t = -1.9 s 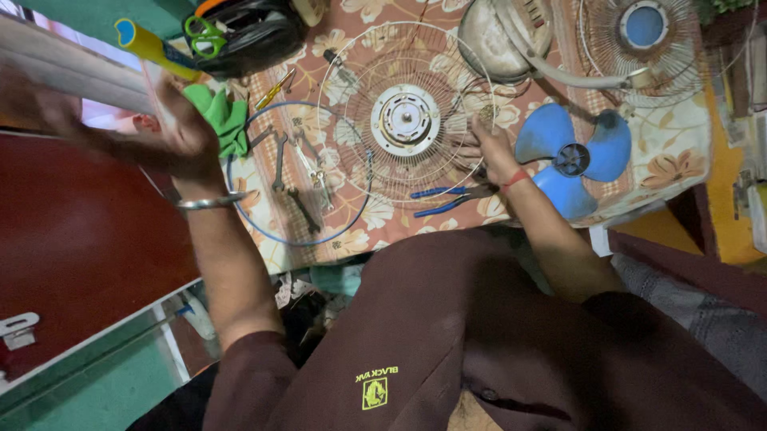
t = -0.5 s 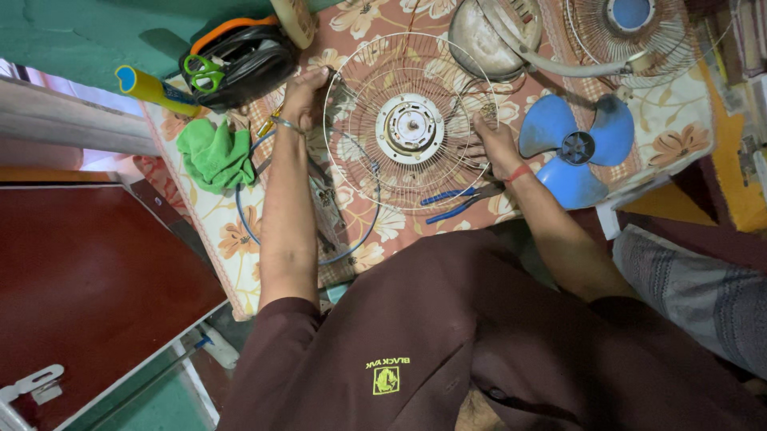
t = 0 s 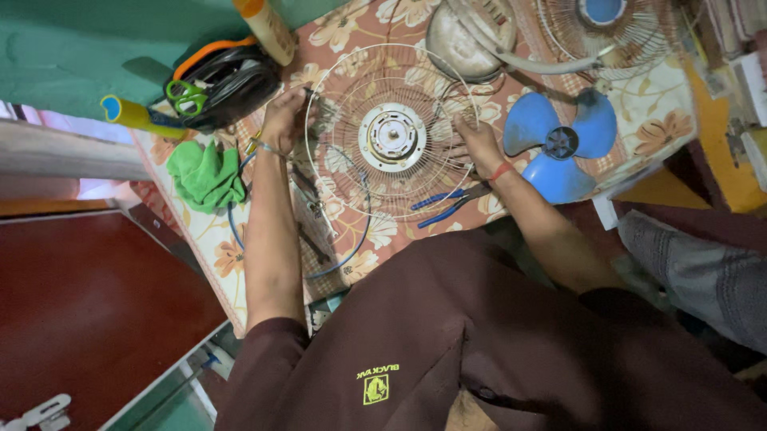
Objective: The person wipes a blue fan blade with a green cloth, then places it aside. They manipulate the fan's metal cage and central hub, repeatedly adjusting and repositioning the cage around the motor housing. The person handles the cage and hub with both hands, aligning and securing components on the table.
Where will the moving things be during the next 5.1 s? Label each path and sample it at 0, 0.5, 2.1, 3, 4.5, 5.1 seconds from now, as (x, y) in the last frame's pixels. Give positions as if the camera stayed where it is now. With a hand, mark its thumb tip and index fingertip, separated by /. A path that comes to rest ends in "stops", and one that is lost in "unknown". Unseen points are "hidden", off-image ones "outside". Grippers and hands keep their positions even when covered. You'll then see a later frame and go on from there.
blue three-blade fan propeller: (560, 142) (560, 142) (444, 112) (429, 119) (493, 71) (481, 88)
green cloth: (206, 175) (206, 175) (387, 133) (413, 155) (462, 146) (369, 120)
left hand: (300, 93)/(308, 88) (297, 103)/(300, 119) (405, 180)/(382, 158) (406, 145)/(403, 106) (485, 173)/(508, 148) (408, 128)/(413, 110)
right hand: (457, 114)/(449, 124) (513, 131)/(531, 116) (446, 143)/(500, 75) (422, 163)/(473, 89) (530, 97)/(493, 67) (503, 99)/(554, 15)

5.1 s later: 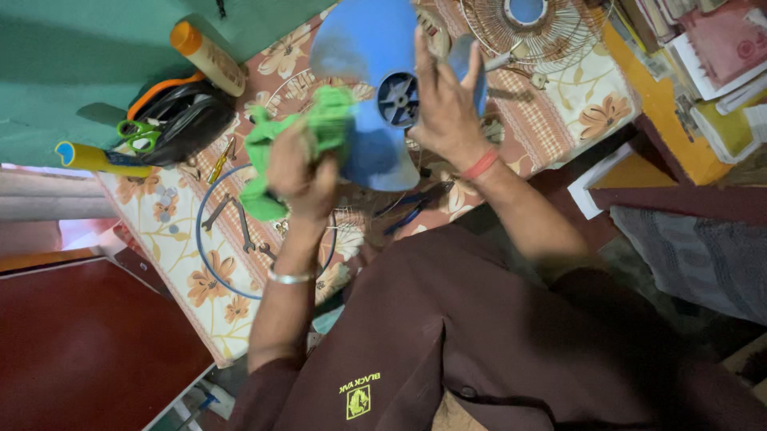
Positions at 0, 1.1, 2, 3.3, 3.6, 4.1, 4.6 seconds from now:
blue three-blade fan propeller: (399, 99) (415, 99) (390, 21) (480, 127) (471, 124) stops
green cloth: (291, 144) (222, 155) (200, 172) hidden (174, 215) (164, 214) (164, 225)
left hand: (321, 145)/(318, 128) (154, 129)/(169, 131) (163, 142)/(172, 145) unknown
right hand: (413, 107)/(424, 29) (407, 122)/(442, 35) outside/(381, 24) (480, 151)/(482, 94) (472, 150)/(465, 118) (441, 142)/(439, 126) (442, 146)/(441, 138)

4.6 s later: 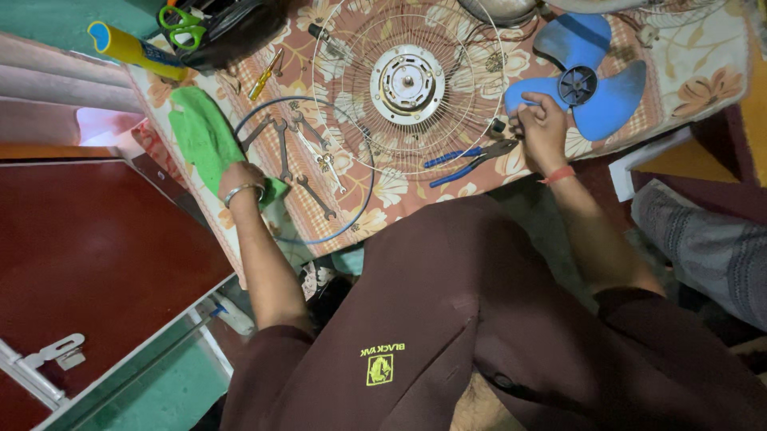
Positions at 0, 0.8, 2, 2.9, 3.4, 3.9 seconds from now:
wire fan cage with motor: (407, 84) (407, 84) (407, 86) (401, 49) (418, 104) (421, 107)
dark open-end wrench: (254, 133) (254, 133) (319, 115) (303, 56) (309, 57) (317, 65)
left hand: (255, 168)/(252, 171) (254, 144)/(250, 141) (321, 129)/(325, 132) (300, 48)/(324, 38) (305, 59)/(315, 44) (315, 71)/(326, 71)
right hand: (521, 107)/(522, 97) (526, 97)/(525, 90) (520, 72)/(506, 74) (495, 82)/(498, 36) (485, 130)/(475, 113) (506, 125)/(494, 118)

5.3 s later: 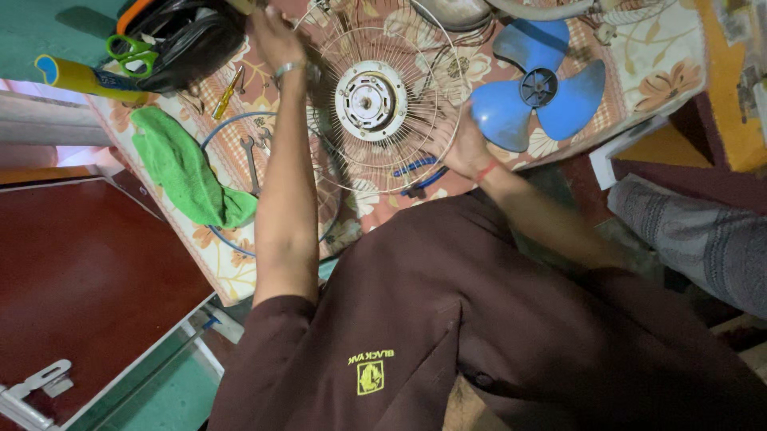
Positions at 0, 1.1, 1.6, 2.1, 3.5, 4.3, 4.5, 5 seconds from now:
dark open-end wrench: hidden (373, 128) (381, 126) (381, 126) (375, 124) (385, 128) (377, 128) (391, 124)
left hand: (271, 11)/(269, 8) (383, 134)/(373, 135) (378, 127)/(370, 128) (382, 128)/(373, 130) (376, 131)/(373, 123) (385, 138)/(381, 121) (383, 134)/(377, 124) (403, 134)/(393, 135)
right hand: (460, 104)/(429, 97) (434, 111)/(416, 93) (440, 114)/(421, 94) (441, 115)/(421, 94) (431, 125)/(419, 98) stops

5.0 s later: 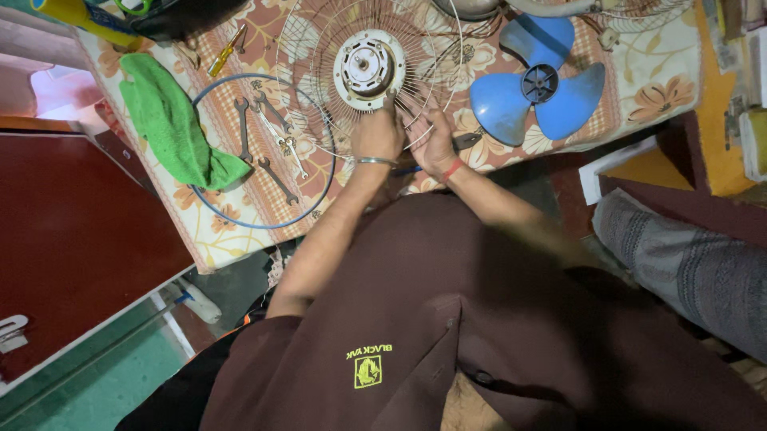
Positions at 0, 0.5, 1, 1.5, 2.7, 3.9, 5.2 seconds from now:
dark open-end wrench: (389, 103) (356, 103) (371, 106) (369, 102) (373, 103) (374, 111) (398, 105)
left hand: (400, 115)/(390, 115) (360, 110)/(356, 103) (365, 107)/(359, 111) (369, 102)/(359, 102) (367, 108)/(365, 102) (369, 118)/(362, 108) (404, 120)/(396, 116)
right hand: (427, 110)/(418, 82) (421, 109)/(412, 79) (425, 97)/(411, 77) (429, 99)/(413, 82) (441, 90)/(404, 77) (444, 95)/(410, 91) (454, 98)/(430, 92)

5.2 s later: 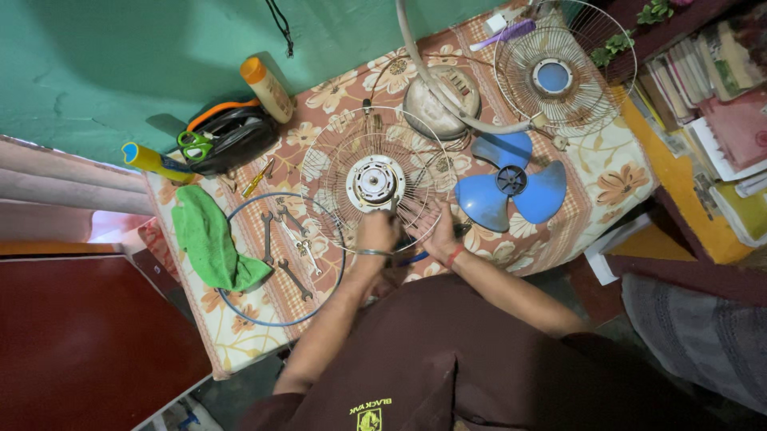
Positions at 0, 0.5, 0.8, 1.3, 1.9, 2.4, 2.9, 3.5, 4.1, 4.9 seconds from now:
dark open-end wrench: (393, 208) (380, 214) (372, 211) (373, 211) (377, 217) (390, 214) (384, 216) (311, 196) (300, 160) (290, 169)
left hand: (399, 219)/(393, 217) (390, 219)/(392, 217) (370, 217)/(365, 210) (368, 216)/(362, 211) (377, 221)/(371, 220) (396, 222)/(386, 223) (395, 225)/(385, 226) (316, 198)/(308, 198) (309, 164)/(295, 163) (301, 175)/(290, 172)
right hand: (439, 200)/(420, 198) (434, 208)/(415, 206) (429, 204)/(409, 197) (429, 205)/(413, 201) (428, 203)/(420, 217) (428, 204)/(419, 214) (434, 203)/(411, 213) (398, 212)/(390, 209) (405, 198)/(392, 196) (425, 157)/(428, 144)

